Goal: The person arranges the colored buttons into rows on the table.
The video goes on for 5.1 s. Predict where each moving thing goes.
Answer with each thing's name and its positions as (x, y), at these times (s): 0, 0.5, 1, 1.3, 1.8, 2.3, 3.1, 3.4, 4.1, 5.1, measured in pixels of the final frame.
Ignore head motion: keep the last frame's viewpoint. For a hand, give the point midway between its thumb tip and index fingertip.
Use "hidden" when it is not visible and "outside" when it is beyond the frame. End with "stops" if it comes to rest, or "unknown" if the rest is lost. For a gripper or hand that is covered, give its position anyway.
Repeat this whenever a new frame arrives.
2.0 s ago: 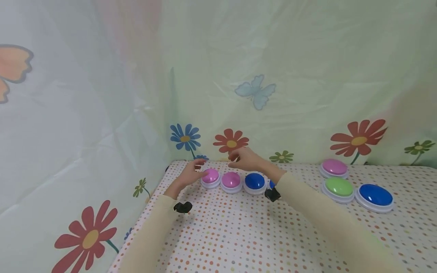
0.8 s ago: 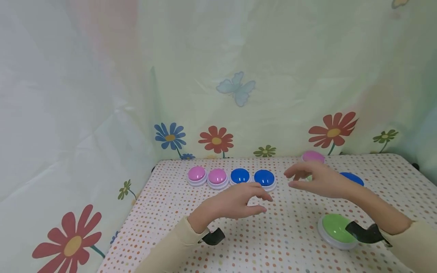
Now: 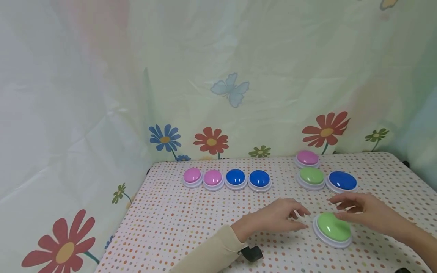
green button with white base: (333, 229) (333, 229) (332, 228) (325, 226) (301, 218) (279, 213) (265, 206) (265, 206) (264, 204) (263, 203)
left hand: (317, 221) (329, 227) (335, 227) (329, 225) (306, 217) (284, 211) (272, 205) (271, 204) (270, 202) (269, 201)
right hand: (341, 207) (348, 222) (346, 226) (339, 224) (315, 216) (292, 212) (278, 205) (277, 204) stops

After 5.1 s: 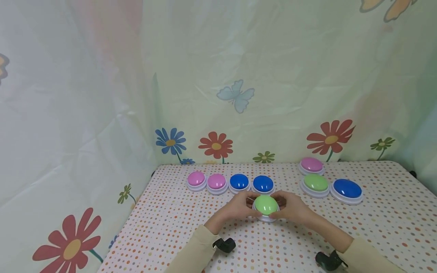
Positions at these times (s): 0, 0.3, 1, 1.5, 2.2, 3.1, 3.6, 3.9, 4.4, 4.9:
green button with white base: (315, 184) (315, 184) (315, 184) (315, 184) (315, 184) (315, 183) (315, 183) (311, 179) (296, 174) (277, 176)
left hand: (272, 206) (272, 205) (271, 204) (278, 187) (308, 176) (321, 183) (321, 183) (318, 180) (301, 175) (282, 176)
right hand: (279, 207) (278, 207) (279, 207) (289, 197) (322, 175) (326, 183) (324, 183) (321, 179) (305, 174) (286, 176)

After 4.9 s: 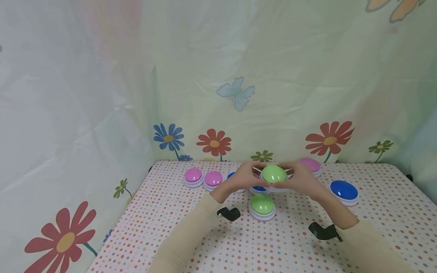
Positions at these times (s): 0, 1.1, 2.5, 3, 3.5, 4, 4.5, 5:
green button with white base: (274, 176) (237, 190) (235, 200) stops
left hand: (279, 176) (242, 191) (241, 200) stops
right hand: (283, 176) (248, 191) (246, 200) stops

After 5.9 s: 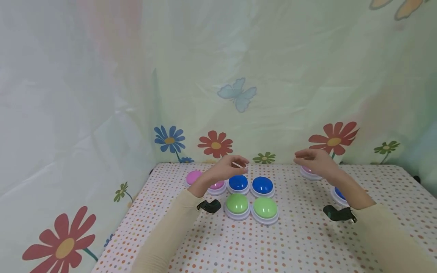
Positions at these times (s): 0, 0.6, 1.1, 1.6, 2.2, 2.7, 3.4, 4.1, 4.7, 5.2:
pink button with white base: (309, 171) (309, 171) (309, 171) (312, 166) (312, 167) (307, 164) (289, 168) (245, 183) (219, 194) (210, 197)
left hand: (258, 167) (296, 162) (308, 164) (313, 165) (316, 167) (313, 163) (294, 167) (254, 181) (228, 191) (216, 194)
right hand: (304, 157) (322, 155) (329, 162) (327, 166) (325, 166) (321, 163) (305, 167) (262, 182) (234, 193) (224, 196)

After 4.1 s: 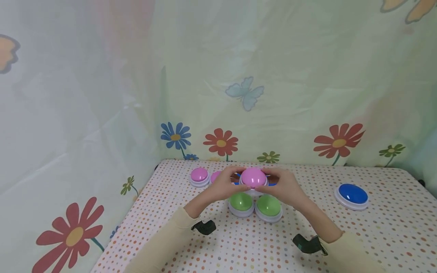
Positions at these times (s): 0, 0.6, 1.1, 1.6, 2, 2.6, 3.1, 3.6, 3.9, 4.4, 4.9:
pink button with white base: (253, 180) (226, 190) (217, 193) (213, 195) (214, 198) stops
left hand: (259, 179) (233, 188) (221, 191) (219, 194) (220, 196) (221, 199) (221, 199) (221, 199) (221, 199) (221, 199) (218, 197)
right hand: (267, 180) (239, 190) (229, 193) (226, 194) (226, 197) (226, 200) (227, 201) (227, 200) (228, 199) (227, 200) (230, 195)

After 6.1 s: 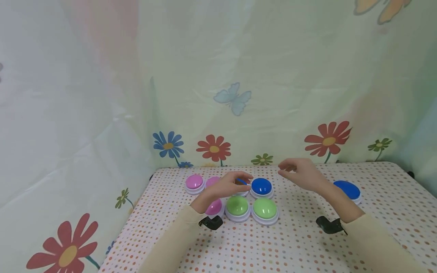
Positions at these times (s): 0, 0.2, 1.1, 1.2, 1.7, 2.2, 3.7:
blue button with white base: (347, 191) (347, 191) (347, 191) (347, 191) (345, 192) (345, 191) (302, 181)
left hand: (262, 184) (273, 183) (319, 185) (326, 185) (342, 188) (348, 191) (306, 179)
right hand: (288, 171) (302, 171) (350, 176) (355, 177) (362, 189) (362, 192) (317, 180)

